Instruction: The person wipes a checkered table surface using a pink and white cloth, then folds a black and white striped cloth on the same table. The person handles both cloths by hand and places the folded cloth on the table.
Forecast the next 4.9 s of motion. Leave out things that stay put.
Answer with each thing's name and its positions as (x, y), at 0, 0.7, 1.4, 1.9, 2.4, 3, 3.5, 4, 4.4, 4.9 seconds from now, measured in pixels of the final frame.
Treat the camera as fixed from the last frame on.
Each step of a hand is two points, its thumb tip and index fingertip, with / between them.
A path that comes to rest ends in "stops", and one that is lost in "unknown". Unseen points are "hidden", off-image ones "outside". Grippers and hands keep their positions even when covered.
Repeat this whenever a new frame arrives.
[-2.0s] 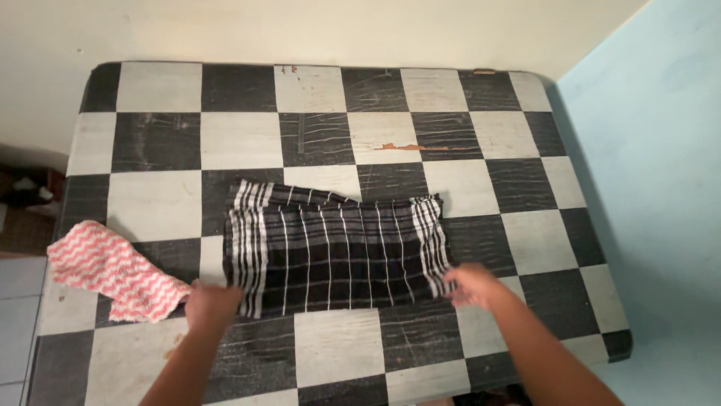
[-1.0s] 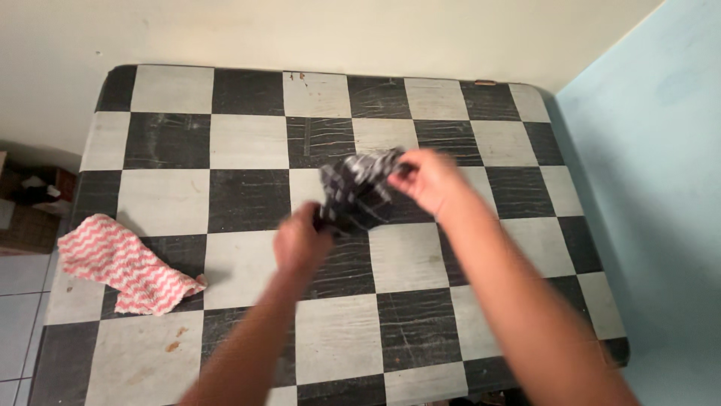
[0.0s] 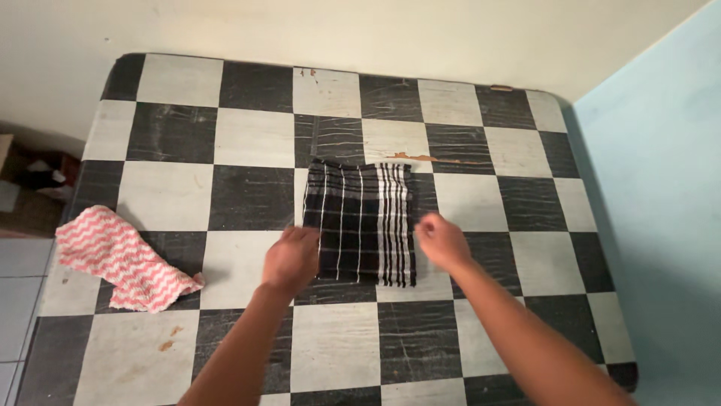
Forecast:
black and white striped cloth: (359, 223) (327, 228) (198, 109) (224, 93) (348, 93) (520, 102) (538, 114) (575, 195) (620, 292) (605, 301)
left hand: (311, 245)/(319, 235) (323, 243)/(306, 215) (199, 122)/(178, 100) (225, 102)/(207, 76) (347, 96)/(335, 72) (515, 109)/(508, 87) (540, 123)/(537, 102) (569, 206)/(565, 180) (612, 302)/(608, 273) (595, 315)/(592, 283)
right hand: (417, 227)/(422, 224) (328, 238)/(329, 207) (205, 119)/(198, 94) (233, 100)/(227, 74) (353, 97)/(352, 73) (517, 109)/(523, 88) (543, 123)/(552, 105) (574, 208)/(582, 187) (615, 305)/(624, 281) (597, 314)/(605, 290)

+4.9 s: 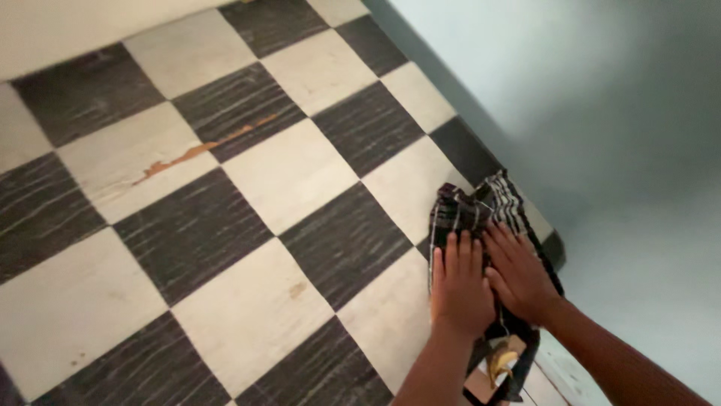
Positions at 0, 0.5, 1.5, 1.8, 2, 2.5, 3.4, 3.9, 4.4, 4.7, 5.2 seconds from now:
black and white striped cloth: (490, 255) (306, 165) (174, 74) (189, 128) (212, 175) (301, 332) outside outside outside outside outside
left hand: (486, 276)/(472, 238) (308, 185)/(285, 147) (174, 94)/(139, 60) (191, 149)/(157, 115) (216, 196)/(182, 162) (305, 363)/(273, 312) outside outside outside outside outside
right hand: (488, 269)/(487, 235) (312, 178)/(304, 146) (185, 89)/(177, 54) (203, 145)/(193, 110) (229, 191)/(219, 154) (313, 349)/(303, 305) outside outside outside outside outside

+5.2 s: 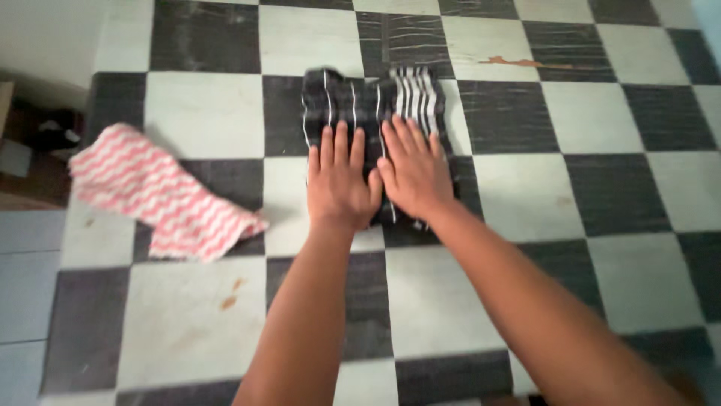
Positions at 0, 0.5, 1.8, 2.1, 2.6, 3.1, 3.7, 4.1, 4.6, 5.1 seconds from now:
black and white striped cloth: (379, 151) (373, 343) (280, 30) (263, 27) (243, 75) (223, 146) (234, 370) (265, 371) (446, 309) (218, 335)
pink and white zigzag cloth: (160, 196) (160, 196) (160, 196) (160, 196) (160, 196) (216, 303) (24, 300) (158, 241) (193, 244) (139, 293)
left hand: (376, 172)/(357, 129) (368, 373)/(350, 320) (273, 50)/(257, 11) (249, 32)/outside (229, 100)/(211, 65) (245, 313)/(237, 280) (18, 325)/outside (162, 255)/(137, 229) (229, 258)/(215, 227) (175, 323)/(152, 294)
right hand: (382, 161)/(389, 123) (374, 362)/(385, 313) (282, 45)/(290, 7) (259, 27)/outside (228, 92)/(228, 54) (220, 183)/(201, 138) outside/(209, 374) outside/(250, 387) (419, 344)/(409, 291) (177, 385)/(164, 336)

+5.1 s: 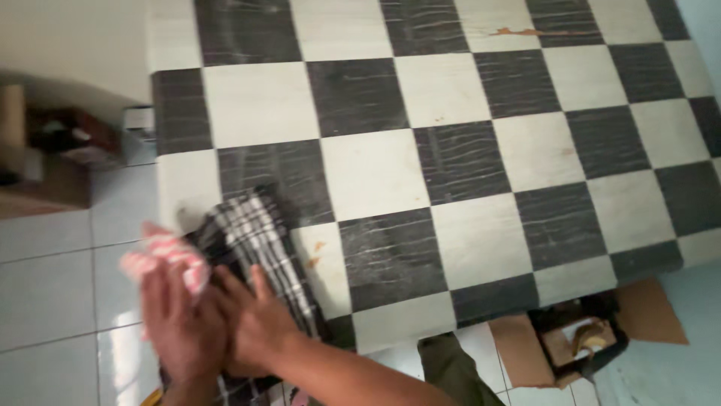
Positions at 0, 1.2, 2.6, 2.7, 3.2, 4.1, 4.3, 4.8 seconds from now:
black and white striped cloth: (248, 299) (648, 237) (357, 217) (312, 221) (202, 227) (422, 117) (471, 115) (628, 122)
pink and white zigzag cloth: (169, 259) (570, 211) (185, 191) (174, 193) (149, 193) (379, 122) (435, 116) (610, 125)
left hand: (207, 288)/(185, 259) (587, 211)/(593, 195) (188, 174)/(177, 184) (167, 174)/(159, 179) (145, 177)/(140, 159) (427, 116)/(422, 102) (479, 116)/(474, 100) (617, 129)/(605, 119)
right hand: (213, 346)/(197, 300) (626, 253)/(624, 217) (333, 253)/(326, 203) (292, 262)/(281, 208) (162, 274)/(149, 216) (408, 151)/(406, 111) (455, 146)/(456, 108) (597, 149)/(614, 106)

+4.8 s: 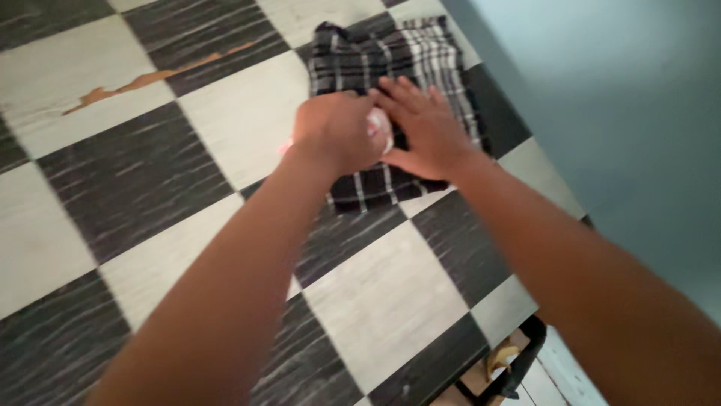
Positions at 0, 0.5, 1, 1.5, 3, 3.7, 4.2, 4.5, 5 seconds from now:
black and white striped cloth: (397, 113) (457, 112) (238, 142) outside outside outside outside outside outside
pink and white zigzag cloth: (360, 133) (401, 125) (178, 176) outside outside (45, 46) (238, 13) outside (357, 24)
left hand: (379, 132)/(367, 117) (446, 119)/(438, 95) (207, 173)/(207, 140) outside outside outside outside outside outside
right hand: (381, 156)/(376, 93) (445, 136)/(449, 83) (222, 184)/(214, 116) outside outside (130, 15)/outside outside outside (425, 1)/outside

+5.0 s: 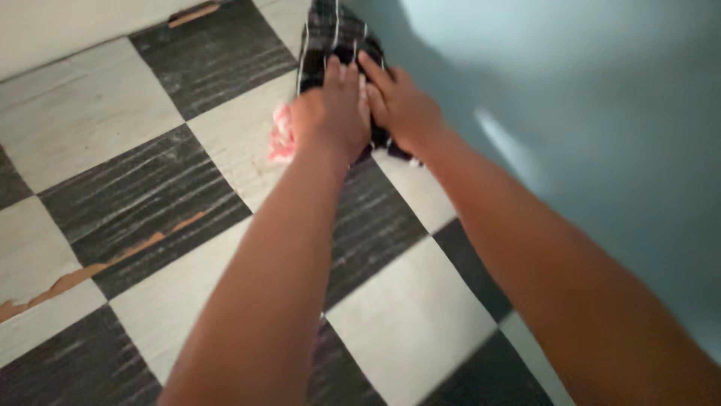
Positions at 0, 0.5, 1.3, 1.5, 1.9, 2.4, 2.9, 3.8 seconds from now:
black and white striped cloth: (355, 85) (512, 292) outside outside outside outside outside outside
pink and white zigzag cloth: (291, 131) (424, 336) outside hidden hidden hidden hidden hidden
left hand: (361, 96)/(349, 64) (492, 322)/(483, 280) outside unknown
right hand: (369, 92)/(365, 58) (506, 311)/(507, 269) outside outside unknown

